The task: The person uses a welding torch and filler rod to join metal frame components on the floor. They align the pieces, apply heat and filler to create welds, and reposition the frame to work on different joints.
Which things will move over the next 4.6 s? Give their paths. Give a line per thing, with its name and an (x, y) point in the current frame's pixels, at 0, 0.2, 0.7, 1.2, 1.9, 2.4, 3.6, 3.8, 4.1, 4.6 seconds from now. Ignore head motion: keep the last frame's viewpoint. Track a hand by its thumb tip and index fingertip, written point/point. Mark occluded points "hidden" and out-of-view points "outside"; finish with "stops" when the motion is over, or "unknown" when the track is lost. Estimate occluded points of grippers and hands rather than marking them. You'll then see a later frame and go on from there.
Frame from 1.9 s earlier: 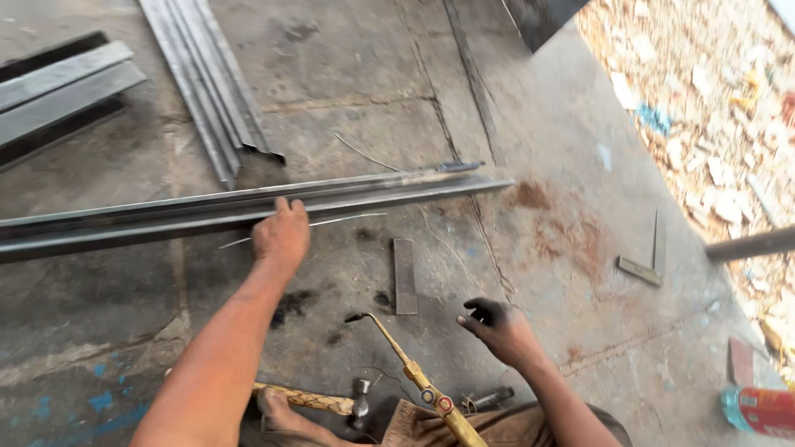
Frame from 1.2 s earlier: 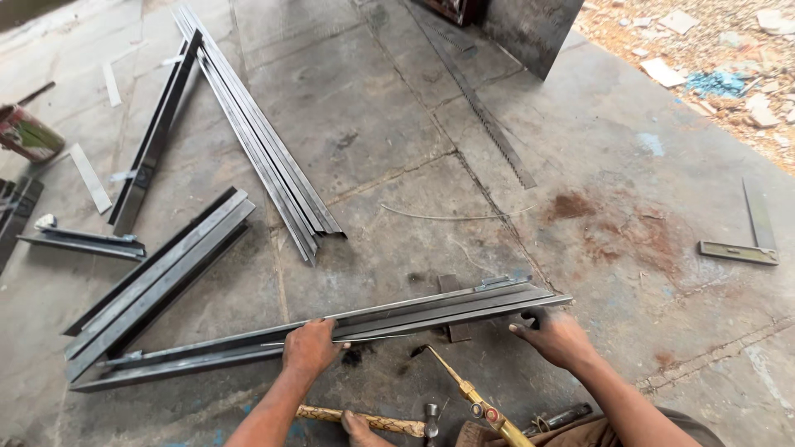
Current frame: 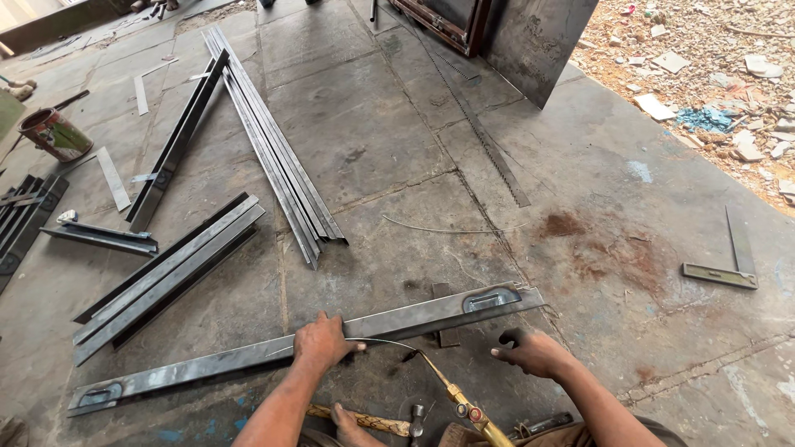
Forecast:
long steel channel with welded ends: (311, 343) (292, 340) (300, 343) (299, 339) (268, 343) (277, 345) (246, 358) (251, 360) (242, 342) (242, 342)
brass welding torch: (461, 401) (461, 401) (461, 401) (461, 401) (461, 401) (461, 401) (461, 401) (461, 401) (473, 412) (555, 365)
thin filler rod: (353, 339) (334, 335) (351, 334) (354, 330) (320, 335) (332, 334) (307, 340) (321, 320) (368, 334) (371, 348)
left hand: (362, 350)/(335, 325) (346, 348)/(323, 318) (353, 340)/(333, 319) (342, 320)/(354, 305) (321, 340)/(327, 310) (335, 341)/(340, 308) (300, 344)/(301, 318) (323, 332)/(314, 313) (351, 339)/(360, 327) (368, 338)/(369, 336)
right hand: (493, 353)/(505, 342) (496, 349)/(509, 337) (499, 343)/(509, 332) (525, 339)/(531, 337) (499, 350)/(511, 338) (496, 351)/(510, 338) (505, 357)/(518, 344) (492, 366)/(503, 349) (469, 435)/(463, 381) (551, 383)/(553, 340)

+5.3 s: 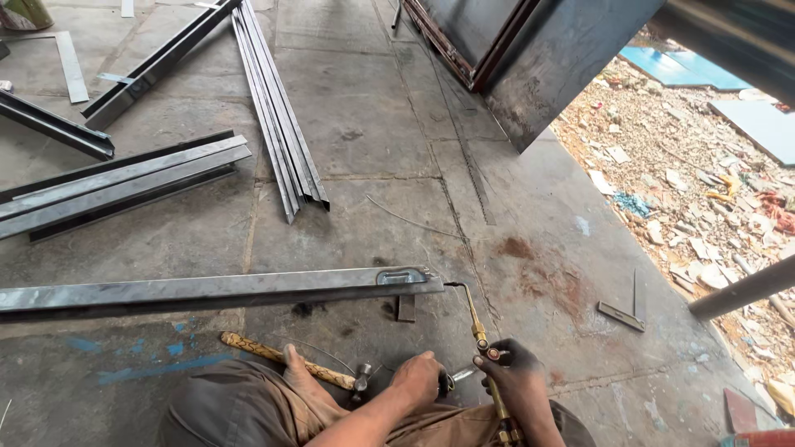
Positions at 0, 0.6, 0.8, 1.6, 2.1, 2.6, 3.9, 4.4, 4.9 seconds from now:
brass welding torch: (483, 346) (483, 341) (477, 347) (485, 362) (481, 364) (482, 364) (484, 348) stops
steel spark lighter: (457, 376) (437, 340) (436, 338) (440, 336) (436, 334) (437, 339) (430, 346) stops
left hand: (434, 382)/(444, 380) (438, 384)/(443, 364) (442, 377)/(448, 356) (434, 363)/(452, 346) (434, 359)/(448, 344) (447, 352)/(439, 352) (485, 364)/(494, 349) stops
right hand: (478, 358)/(487, 353) (477, 359)/(486, 355) (472, 361)/(484, 356) (479, 376)/(489, 367) (476, 379)/(485, 370) (477, 381)/(486, 372) (491, 375)/(490, 365) stops

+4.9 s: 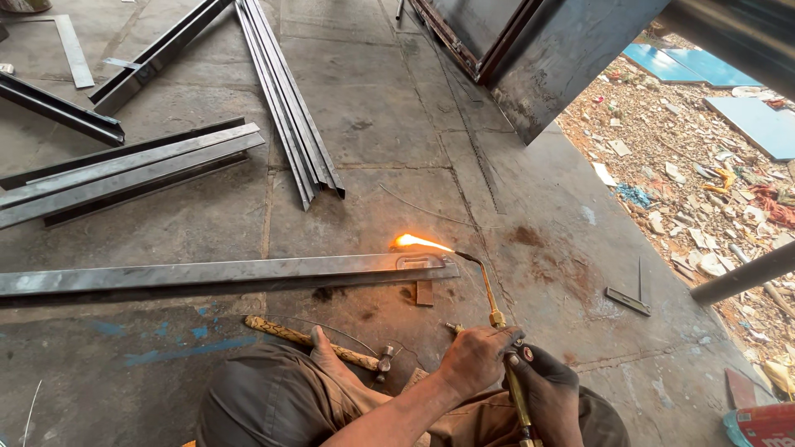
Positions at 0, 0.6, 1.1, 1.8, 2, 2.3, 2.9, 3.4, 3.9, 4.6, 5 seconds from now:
left hand: (513, 347)/(519, 330) (511, 352)/(519, 331) (510, 348)/(517, 328) (508, 346)/(516, 327) (509, 348)/(516, 328) (505, 346)/(516, 328) (508, 349)/(514, 329) (508, 347)/(513, 329) (506, 352)/(515, 327) (114, 420)/(108, 415) outside
right hand: (513, 358)/(511, 349) (515, 361)/(511, 351) (514, 359)/(510, 348) (513, 358)/(508, 347) (512, 358)/(508, 348) (512, 358)/(507, 348) (510, 358)/(506, 350) (508, 358)/(504, 349) (512, 358)/(513, 348) (390, 361)/(391, 346) (328, 353)/(330, 338)

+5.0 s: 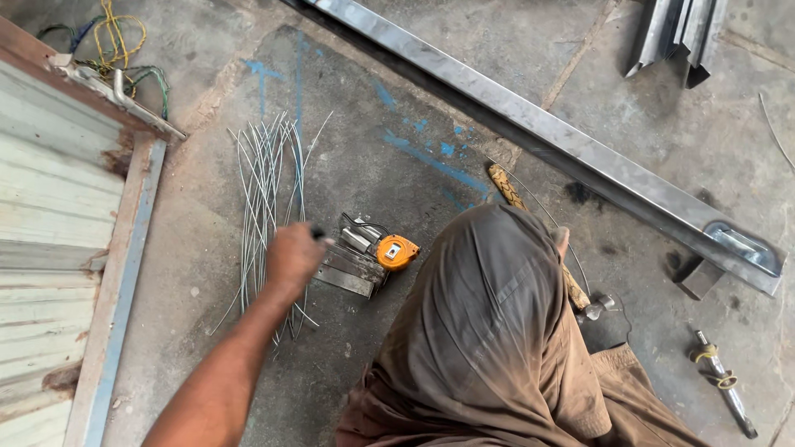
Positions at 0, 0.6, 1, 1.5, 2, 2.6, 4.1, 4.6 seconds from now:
brass welding torch: hidden hidden outside outside outside (768, 375) (672, 322) (669, 322)
small flat metal strip: (350, 263) (379, 266) (442, 229) outside (732, 208) (687, 195) (775, 192) (775, 192)
left hand: (332, 242)/(322, 236) (339, 277)/(334, 253) (350, 208)/(358, 197) (662, 193)/(662, 187) (627, 189)/(634, 185) (617, 182)/(623, 180) (620, 199)/(630, 200) (620, 201)/(631, 201)
right hand: (543, 242)/(552, 229) (640, 299)/(649, 283) outside outside outside (754, 395)/(771, 378) (674, 343)/(672, 325) (670, 340)/(674, 318)

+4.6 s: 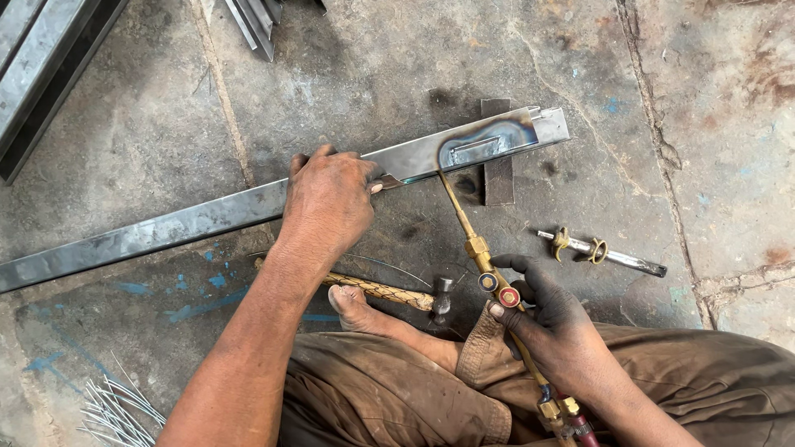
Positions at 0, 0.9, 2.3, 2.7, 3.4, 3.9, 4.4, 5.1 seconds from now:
left hand: (355, 197)/(374, 175) (353, 196)/(374, 183) (349, 196)/(364, 186) (345, 202)/(366, 187) (345, 201)/(363, 191) (345, 201)/(369, 188) stops
right hand: (490, 309)/(494, 263) (486, 307)/(493, 263) (506, 307)/(509, 260) (488, 312)/(493, 266) stops

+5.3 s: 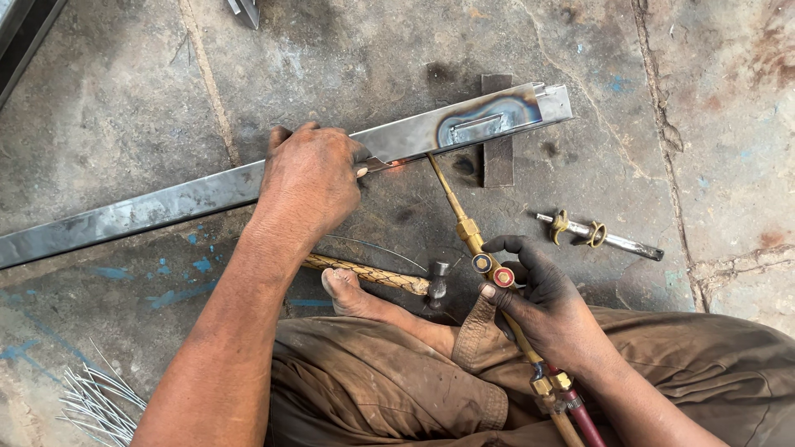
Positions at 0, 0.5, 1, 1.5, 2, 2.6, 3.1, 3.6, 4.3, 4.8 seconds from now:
brass welding torch: (481, 262) (480, 262) (506, 258) (536, 278) (582, 259) (571, 250) (523, 243) (580, 201) (547, 271) (549, 273)
thin filler rod: (373, 245) (373, 245) (373, 245) (369, 230) (367, 221) (367, 214) (369, 204) (590, 264) (580, 338) (600, 354)
small flat metal strip: (374, 164) (374, 165) (367, 167) (357, 195) stops
left hand: (340, 180)/(364, 163) (341, 183)/(361, 161) (331, 169)/(352, 161) (312, 179)/(309, 177) (348, 197)/(342, 198) (359, 188)/(349, 157) (360, 197)/(341, 159) (483, 261)/(505, 218) (531, 330)/(533, 294) (532, 312)/(552, 275)
right hand: (484, 290)/(488, 251) (481, 290)/(485, 251) (507, 288)/(516, 244) (531, 315)/(545, 257) (575, 303)/(584, 241) (565, 291)/(572, 237) (523, 278)/(540, 235) (579, 227)/(597, 221) (555, 306)/(568, 296) (556, 307)/(569, 297)

